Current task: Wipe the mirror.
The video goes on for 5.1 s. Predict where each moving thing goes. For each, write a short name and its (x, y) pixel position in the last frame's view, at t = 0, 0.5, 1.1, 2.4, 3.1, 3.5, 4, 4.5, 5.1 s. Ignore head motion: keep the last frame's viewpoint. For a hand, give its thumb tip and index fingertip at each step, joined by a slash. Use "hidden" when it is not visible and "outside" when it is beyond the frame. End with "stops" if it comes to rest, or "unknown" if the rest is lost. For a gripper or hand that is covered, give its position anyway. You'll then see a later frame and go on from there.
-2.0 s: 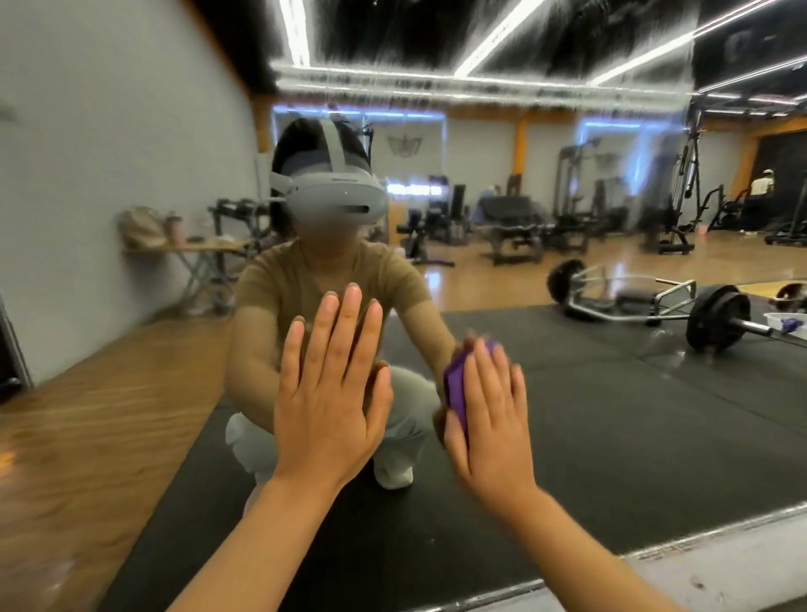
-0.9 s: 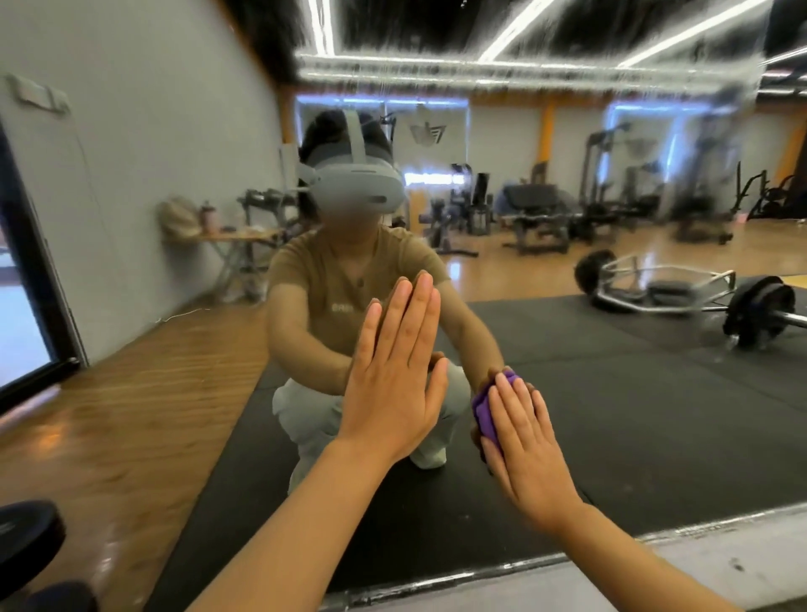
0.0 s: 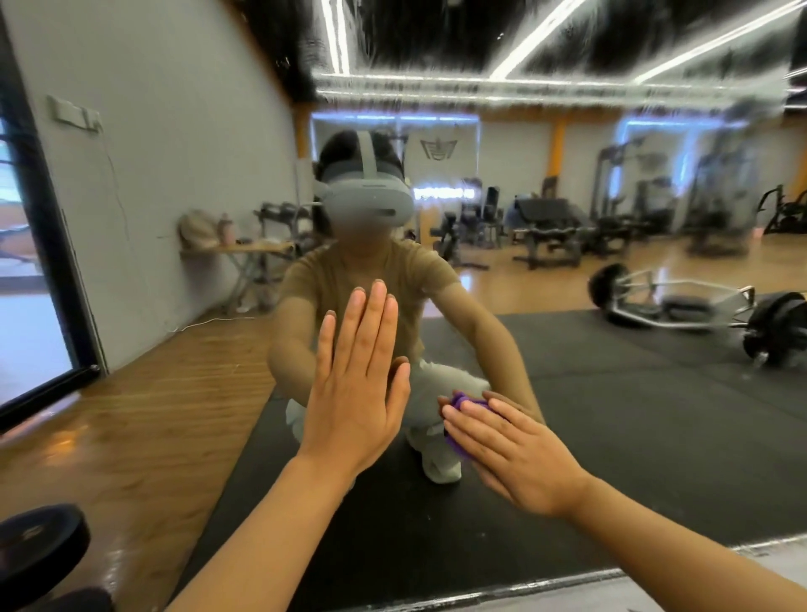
purple cleaning cloth: (462, 409) (406, 342) (379, 341) (290, 420) (289, 440) (270, 348) (283, 470) (270, 376) (271, 344)
left hand: (398, 357)/(381, 292) (358, 361)/(344, 300) (327, 370)/(312, 309) (214, 405)/(194, 342) (222, 431)/(193, 372) (221, 430)/(190, 374) (221, 439)/(188, 388) (229, 450)/(195, 397) (236, 459)/(192, 407)
right hand: (467, 447)/(444, 407) (412, 367)/(400, 309) (389, 345)/(354, 297) (313, 468)/(266, 440) (307, 488)/(257, 452) (283, 360)/(264, 305) (298, 519)/(260, 486) (285, 390)/(274, 339) (282, 353)/(272, 300)

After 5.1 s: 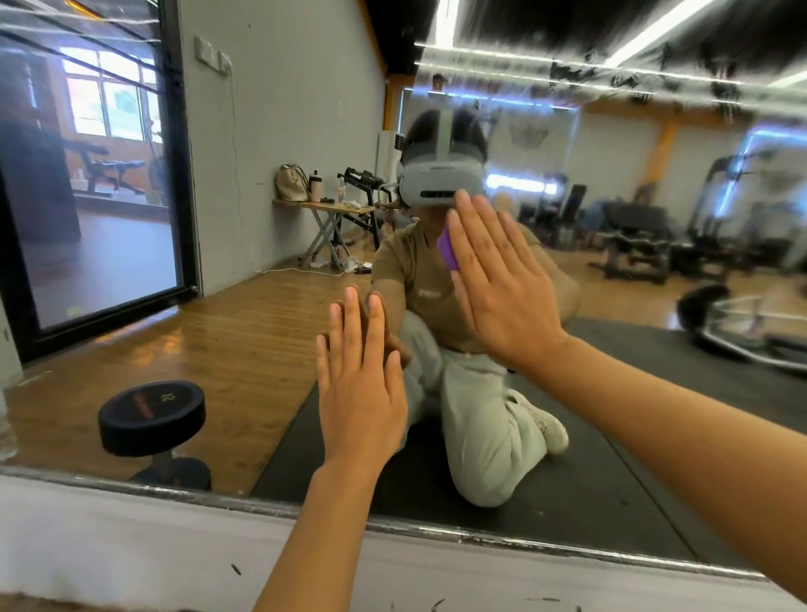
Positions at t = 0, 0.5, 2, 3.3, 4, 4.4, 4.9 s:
purple cleaning cloth: (449, 250) (438, 328) (407, 469) (460, 350) (464, 402) (476, 481) (493, 409)
left hand: (392, 352)/(367, 295) (392, 349)/(367, 296) (388, 381)/(363, 324) (362, 398)/(357, 341) (389, 421)/(375, 365) (414, 439)/(400, 381) (442, 450)/(426, 398)
right hand: (456, 261)/(460, 207) (450, 342)/(439, 289) (433, 511)/(393, 481) (469, 363)/(475, 317) (478, 411)/(466, 372) (494, 519)/(455, 491) (498, 429)/(498, 388)

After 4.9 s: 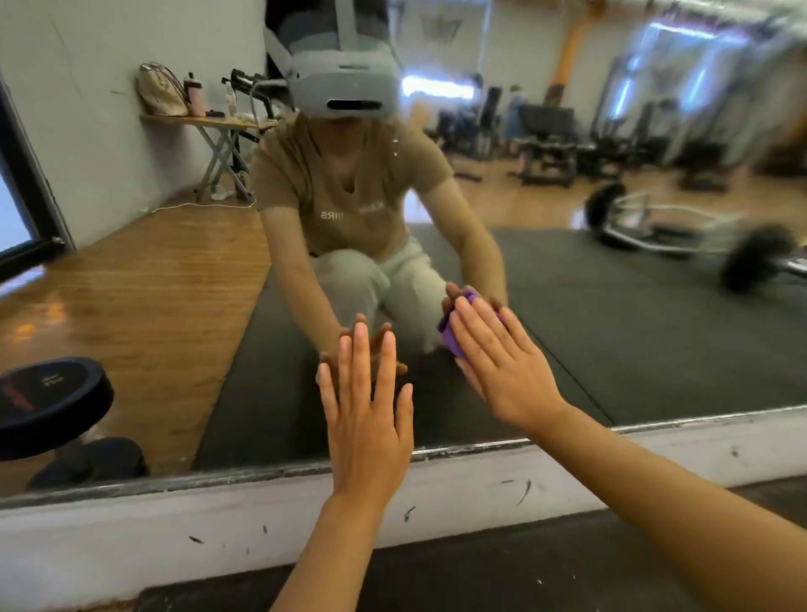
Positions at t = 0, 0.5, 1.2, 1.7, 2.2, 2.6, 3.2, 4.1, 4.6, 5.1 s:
purple cleaning cloth: (454, 331) (444, 422) (473, 424) (527, 335) (526, 368) (538, 377) (622, 294) (628, 350) (656, 326) (642, 404)
left hand: (404, 381)/(381, 330) (404, 378)/(385, 327) (436, 375)/(397, 337) (462, 374)/(405, 354) (464, 374)/(401, 354) (480, 368)/(440, 337) (498, 365)/(457, 331) (519, 364)/(510, 317) (522, 361)/(511, 317) (537, 365)/(525, 319)
right hand: (459, 350)/(458, 308) (449, 444)/(442, 407) (472, 446)/(484, 408) (516, 349)/(559, 315) (521, 385)/(547, 348) (534, 398)/(553, 362) (623, 304)/(660, 269) (622, 360)/(661, 325) (650, 334)/(690, 300) (640, 406)/(663, 381)

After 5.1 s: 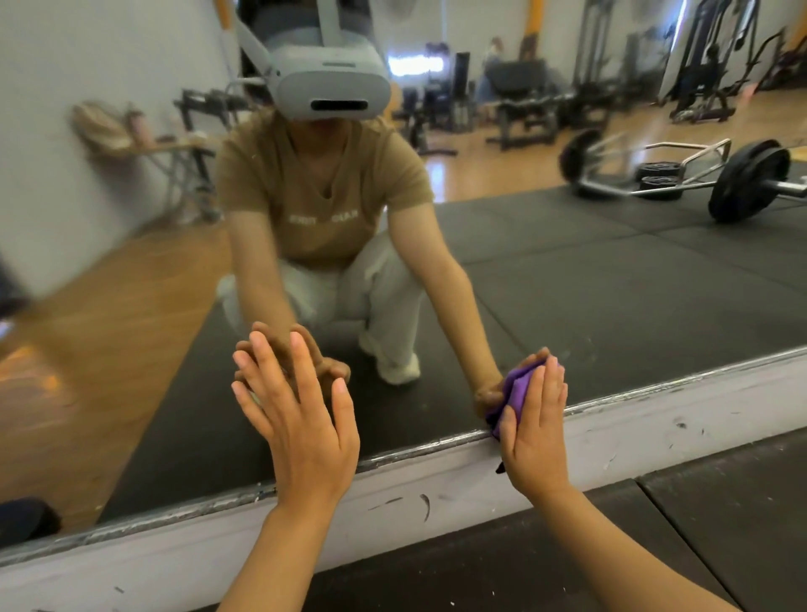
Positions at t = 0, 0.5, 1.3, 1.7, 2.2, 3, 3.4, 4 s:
purple cleaning cloth: (517, 392) (556, 364) (551, 370) (554, 338) (416, 333) (382, 294) (378, 282) hidden
left hand: (335, 376)/(286, 328) (355, 376)/(308, 327) (361, 372)/(310, 326) (361, 371)/(312, 324) (357, 377)/(310, 326) (312, 377)/(277, 315) (268, 323)/(258, 273) unknown
right hand: (511, 396)/(542, 360) (551, 371)/(592, 335) (540, 375)/(585, 342) (543, 343)/(585, 313) (413, 357)/(421, 308) (383, 312)/(392, 258) (382, 288)/(376, 246) unknown

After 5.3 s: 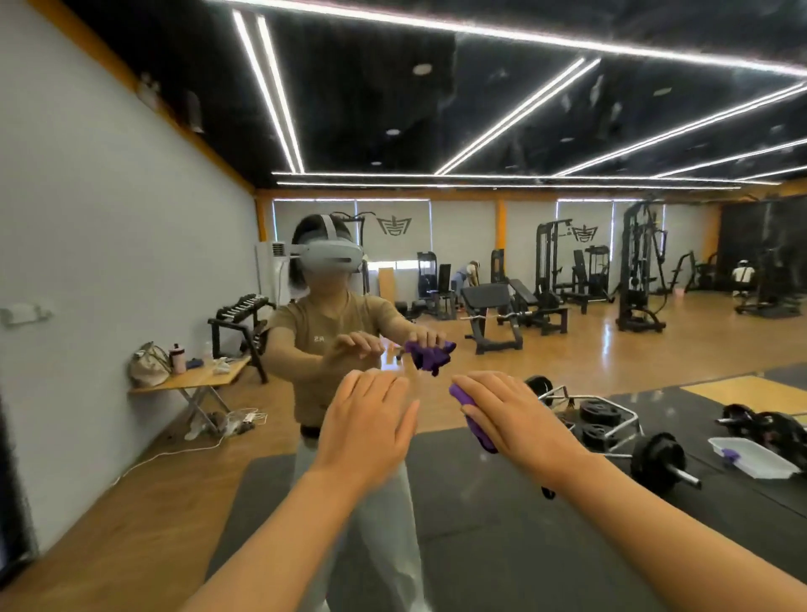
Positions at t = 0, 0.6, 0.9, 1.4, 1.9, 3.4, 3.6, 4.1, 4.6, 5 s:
purple cleaning cloth: (474, 420) (491, 120) (470, 25) outside outside outside outside outside (584, 18) (629, 11)
left hand: (412, 397)/(401, 390) (455, 157)/(441, 140) (435, 102)/(416, 54) (417, 105)/(399, 64) (419, 101)/(402, 50) (485, 86)/(453, 39) (497, 87)/(471, 40) (512, 90)/(484, 44) (524, 89)/(490, 46) (514, 93)/(491, 48)
right hand: (462, 399)/(452, 380) (495, 132)/(486, 113) (468, 38)/(474, 20) outside outside (633, 1)/outside outside outside (566, 8)/outside (637, 9)/outside

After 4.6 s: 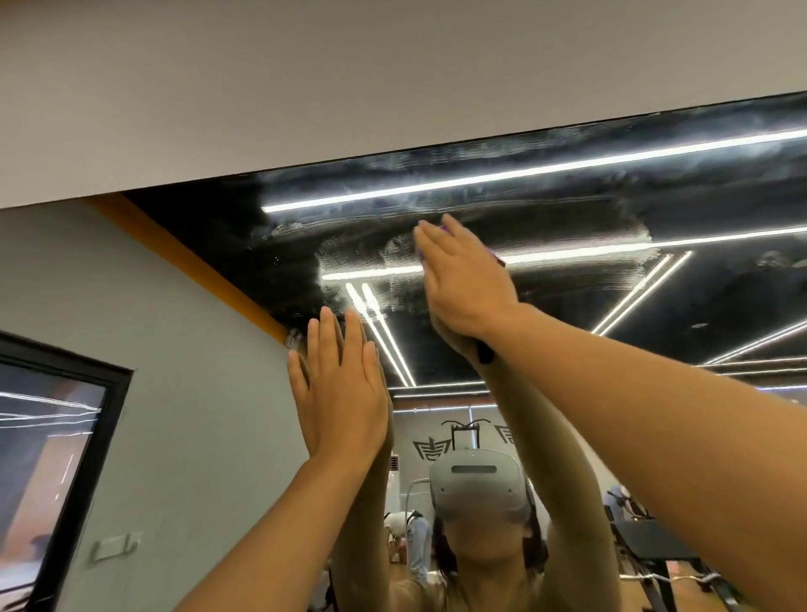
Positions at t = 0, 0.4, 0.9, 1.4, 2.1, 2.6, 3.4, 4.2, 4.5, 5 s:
purple cleaning cloth: (462, 256) (532, 235) (504, 279) (554, 281) (395, 322) (457, 293) (435, 288) (245, 358) (252, 302) (227, 401)
left hand: (367, 347)/(345, 305) (363, 352)/(344, 307) (363, 363)/(340, 316) (346, 381)/(317, 331) (297, 397)/(283, 345) (269, 405)/(254, 350) (228, 416)/(217, 359) (202, 426)/(209, 370) (204, 427)/(213, 371) (174, 428)/(174, 372)
right hand: (425, 253)/(421, 215) (533, 232)/(536, 197) (505, 278)/(510, 235) (559, 283)/(555, 243) (398, 331)/(394, 287) (447, 297)/(463, 263) (424, 294)/(446, 254) (226, 404)/(227, 364) (244, 314)/(253, 274) (226, 449)/(204, 418)

